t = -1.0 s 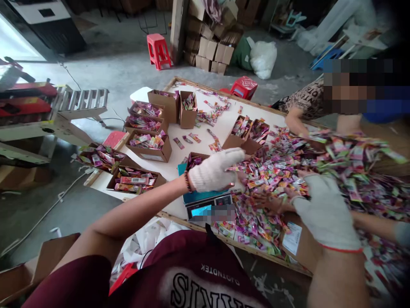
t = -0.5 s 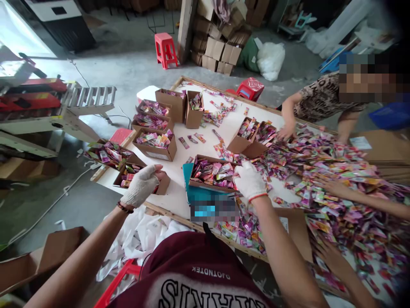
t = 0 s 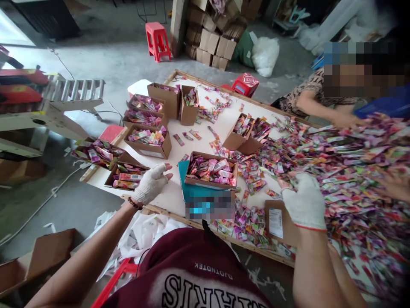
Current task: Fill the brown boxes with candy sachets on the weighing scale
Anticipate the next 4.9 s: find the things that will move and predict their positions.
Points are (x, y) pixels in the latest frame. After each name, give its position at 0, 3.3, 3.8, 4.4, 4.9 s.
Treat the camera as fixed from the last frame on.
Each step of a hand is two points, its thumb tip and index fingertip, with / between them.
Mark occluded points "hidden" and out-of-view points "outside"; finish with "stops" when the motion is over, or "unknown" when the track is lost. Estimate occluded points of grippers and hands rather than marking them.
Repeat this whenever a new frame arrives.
brown box of candy sachets: (281, 224) (281, 224) (281, 224) (201, 170) (141, 172)
brown box of candy sachets: hidden (288, 224) (288, 224) (284, 219) (264, 183)
right hand: (281, 180)/(284, 175) (239, 226)/(239, 228) (251, 190)/(249, 184) (295, 228)/(300, 228) (277, 210)/(272, 206)

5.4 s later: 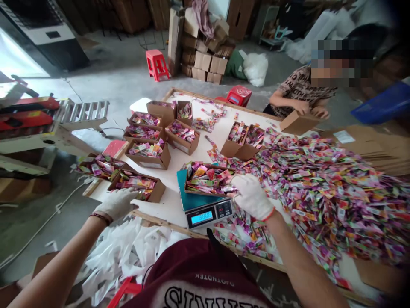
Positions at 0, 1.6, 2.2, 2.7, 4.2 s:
brown box of candy sachets: (209, 181) (208, 175) (208, 175) (208, 176) (188, 138)
left hand: (134, 202)/(141, 195) (169, 193)/(170, 192) (171, 192)/(173, 189) (208, 190)/(208, 186) (187, 144)/(189, 145)

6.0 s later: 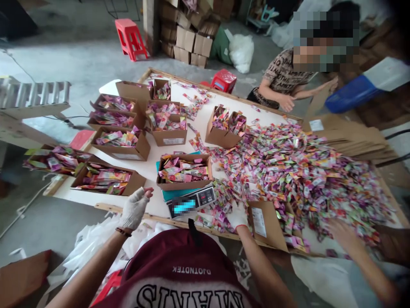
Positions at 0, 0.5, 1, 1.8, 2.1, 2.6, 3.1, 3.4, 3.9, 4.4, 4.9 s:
brown box of candy sachets: (184, 171) (184, 171) (184, 171) (184, 171) (184, 171) (184, 171) (184, 171) (184, 171) (174, 154) (163, 138) (164, 139)
brown box of candy sachets: (220, 127) (220, 127) (220, 127) (220, 127) (220, 127) (220, 127) (220, 127) (220, 127) (220, 127) (220, 127) (212, 120)
bunch of pink candy sachets: hidden hidden hidden (247, 180) (244, 176) (232, 158) (207, 150) (230, 164) hidden hidden hidden
left hand: (152, 191)/(152, 190) (151, 205)/(149, 203) (149, 203)/(149, 202) (138, 169)/(141, 167) (180, 166)/(181, 156) (179, 170)/(182, 162) (204, 172)/(203, 175) (158, 168)/(157, 161) (127, 196)/(131, 183) (128, 195)/(131, 186) (130, 194)/(129, 183)
right hand: (226, 208)/(228, 203) (231, 194)/(232, 189) (209, 162)/(201, 158) (253, 181)/(252, 175) (242, 176)/(241, 172) (225, 158)/(224, 156) (193, 155)/(190, 154) (225, 168)/(226, 162) (187, 167)/(189, 165) (170, 145)/(171, 144) (208, 124)/(213, 123)

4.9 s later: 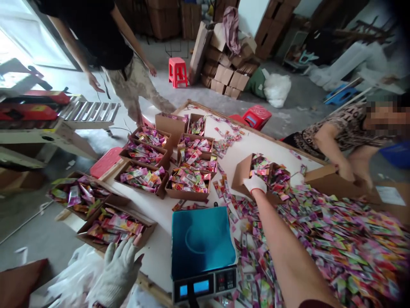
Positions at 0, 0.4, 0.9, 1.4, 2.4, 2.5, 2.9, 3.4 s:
brown box of candy sachets: (252, 176) (255, 194) (214, 271) (209, 305) stops
left hand: (136, 254)/(139, 237) (136, 254)/(140, 236) (141, 260)/(141, 239) (141, 277)/(143, 261) (145, 282)/(148, 269) (146, 282)/(149, 269) (149, 278)/(152, 265) (146, 280)/(148, 268)
right hand: (243, 176)/(248, 173) (266, 215)/(265, 212) (236, 298)/(231, 285) outside/(277, 287) outside outside (213, 272)/(212, 238) outside/(279, 301)

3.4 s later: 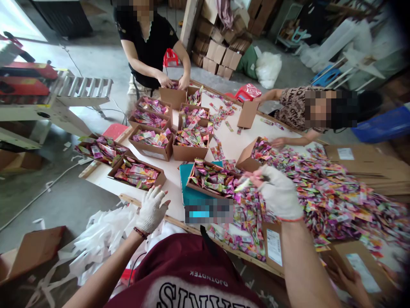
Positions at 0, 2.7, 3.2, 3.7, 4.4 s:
brown box of candy sachets: (214, 179) (140, 168) (143, 167) stops
brown box of candy sachets: (279, 247) (279, 247) (279, 247) (271, 236) (219, 178)
left hand: (167, 200)/(167, 195) (129, 182)/(138, 183) unknown
right hand: (253, 177)/(254, 176) (156, 190)/(153, 181) unknown

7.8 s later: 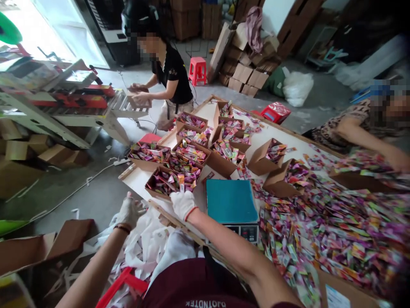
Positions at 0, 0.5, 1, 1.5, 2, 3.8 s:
brown box of candy sachets: (343, 293) (343, 293) (291, 244) (250, 205) (247, 205) (247, 205)
left hand: (136, 192)/(140, 193) (180, 184)/(179, 185) (173, 184)/(174, 187) (166, 199)/(170, 201) (165, 202)/(168, 203) (161, 190)/(159, 189)
right hand: (176, 203)/(174, 203) (295, 234)/(297, 224) unknown

